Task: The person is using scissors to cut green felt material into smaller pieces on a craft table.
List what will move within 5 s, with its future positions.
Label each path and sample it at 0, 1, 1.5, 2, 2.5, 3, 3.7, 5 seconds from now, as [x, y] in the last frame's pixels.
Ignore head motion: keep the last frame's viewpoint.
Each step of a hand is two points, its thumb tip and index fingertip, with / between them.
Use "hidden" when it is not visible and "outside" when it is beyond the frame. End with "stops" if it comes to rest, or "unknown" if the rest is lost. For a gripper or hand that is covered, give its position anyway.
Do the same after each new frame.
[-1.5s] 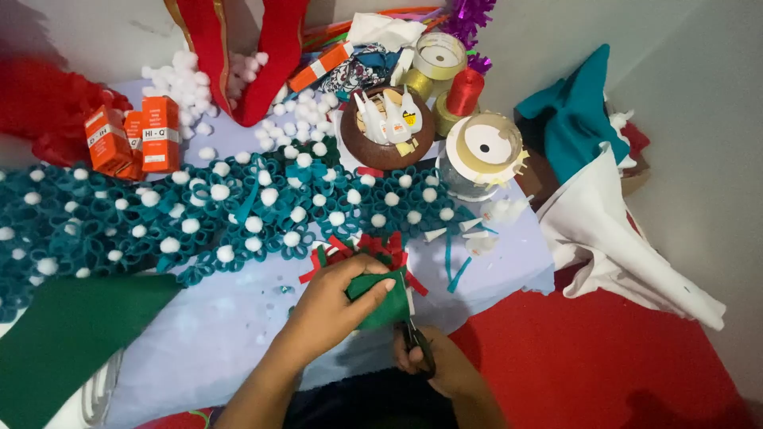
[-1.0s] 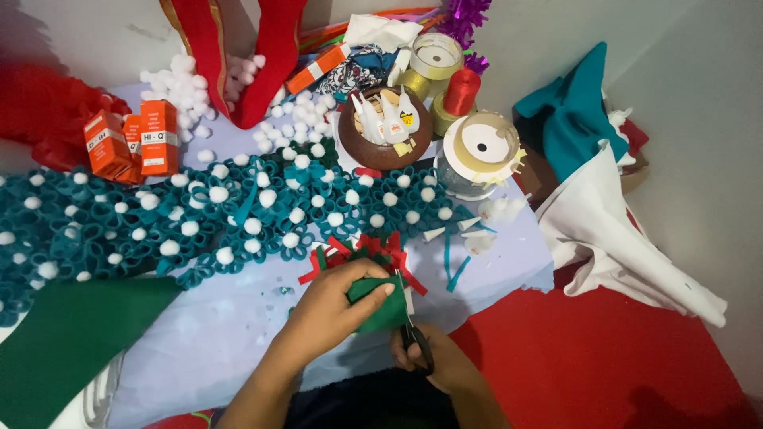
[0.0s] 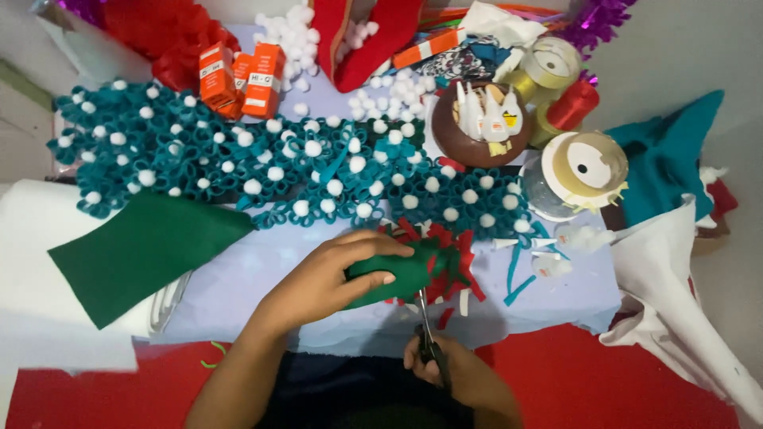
black-handled scissors: [427, 334] [428, 329] [429, 326] [433, 330] [437, 325] [436, 321] [438, 326] [436, 318]
small green felt piece: [391, 273] [388, 275] [385, 277] [387, 278] [393, 289] [392, 285] [395, 297] [394, 291]
left hand: [392, 276]/[412, 254] [388, 282]/[411, 249] [387, 279]/[410, 244] [391, 280]/[412, 243] [402, 291]/[426, 259] [403, 287]/[425, 255] [401, 303]/[428, 267] [405, 294]/[423, 267]
right hand: [424, 358]/[408, 364] [427, 352]/[417, 370] [422, 346]/[420, 369] [441, 358]/[424, 370] [443, 357]/[425, 368] [429, 343]/[424, 363] [439, 353]/[424, 365] [431, 342]/[425, 363]

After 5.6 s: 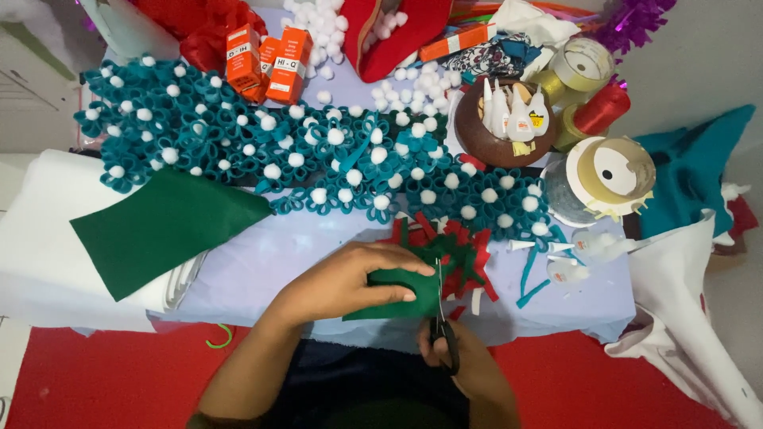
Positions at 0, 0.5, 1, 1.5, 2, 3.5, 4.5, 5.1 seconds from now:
black-handled scissors: [441, 317] [445, 319] [442, 332] stops
small green felt piece: [402, 292] [396, 270] [405, 274] [404, 275] [405, 277] [403, 295] stops
left hand: [412, 298]/[435, 273] [405, 274]/[419, 250] [414, 284]/[436, 254] [413, 283]/[435, 253] [414, 284]/[437, 254] [415, 304]/[442, 268] [415, 305]/[443, 264] [418, 307]/[435, 273]
right hand: [441, 338]/[424, 352] [446, 340]/[417, 351] [438, 357]/[422, 368] [441, 367]/[428, 367] [445, 352]/[427, 371] [445, 358]/[427, 368] [445, 356]/[426, 368] [445, 349]/[430, 366]

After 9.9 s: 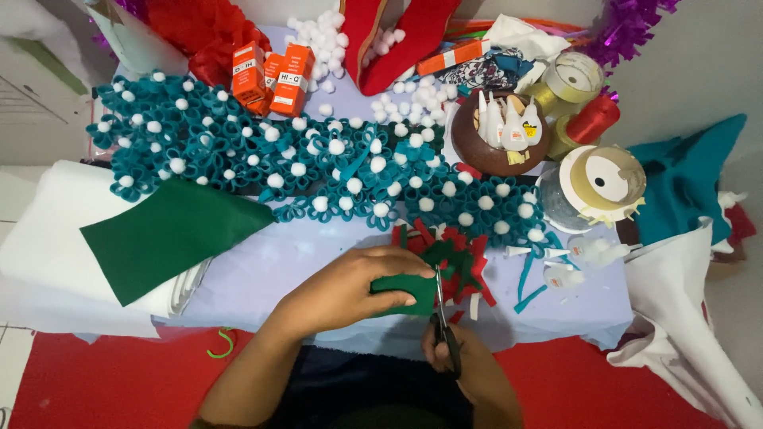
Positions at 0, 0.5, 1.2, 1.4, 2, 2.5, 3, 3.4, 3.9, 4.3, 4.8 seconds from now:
black-handled scissors: [442, 322] [446, 328] [438, 339] [441, 340] [442, 339] [441, 338] [438, 337] [441, 336] stops
small green felt piece: [402, 296] [403, 284] [402, 287] [402, 287] [403, 283] [402, 281] [399, 280] [402, 290] [401, 287] [404, 296] [407, 305]
left hand: [413, 300]/[435, 274] [407, 292]/[434, 257] [406, 296]/[434, 262] [406, 297]/[435, 262] [406, 294]/[436, 255] [404, 292]/[433, 251] [402, 288]/[431, 247] [405, 300]/[436, 262] [407, 296]/[436, 257] [408, 305]/[440, 269] [412, 315]/[447, 274]
right hand: [441, 345]/[430, 361] [447, 356]/[417, 358] [437, 370]/[418, 374] [424, 362]/[435, 379] [438, 366]/[422, 376] [448, 370]/[431, 380] [451, 368]/[430, 378] [453, 375]/[435, 378] [439, 355]/[429, 374] [440, 365]/[428, 377] [447, 367]/[431, 375]

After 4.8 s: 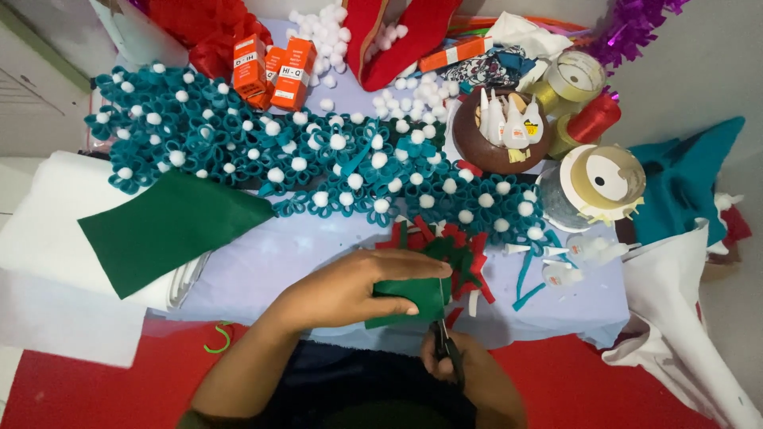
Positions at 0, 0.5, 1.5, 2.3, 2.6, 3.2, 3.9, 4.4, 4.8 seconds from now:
black-handled scissors: [444, 330] [443, 328] [443, 326] [443, 313] [446, 304] [434, 330] [439, 324] stops
small green felt piece: [409, 300] [408, 296] [405, 298] [405, 287] [403, 265] stops
left hand: [413, 310]/[450, 270] [413, 307]/[450, 266] [416, 305]/[432, 288] [420, 292]/[434, 274] [411, 266]/[427, 249] [404, 268]/[429, 241] stops
right hand: [446, 363]/[430, 371] [438, 353]/[429, 370] [446, 352]/[429, 367] [440, 334]/[425, 355] [473, 313]/[425, 345] [425, 353]/[412, 365] [444, 351]/[423, 364] [444, 356]/[424, 365] [437, 347]/[423, 366]

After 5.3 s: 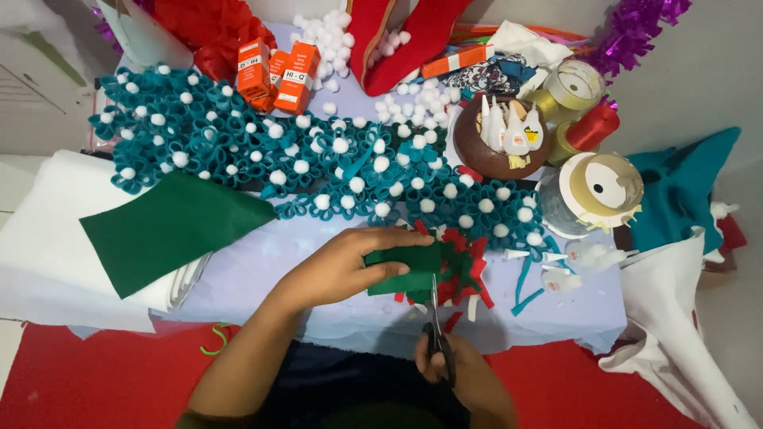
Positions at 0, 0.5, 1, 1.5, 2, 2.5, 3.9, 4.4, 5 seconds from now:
small green felt piece: [402, 268] [401, 271] [403, 281] [406, 284] [407, 281] [407, 293] stops
left hand: [406, 270]/[432, 241] [405, 270]/[431, 241] [408, 284]/[436, 252] [409, 285]/[436, 253] [412, 285]/[438, 251] [412, 293]/[441, 265] [416, 288]/[435, 272] stops

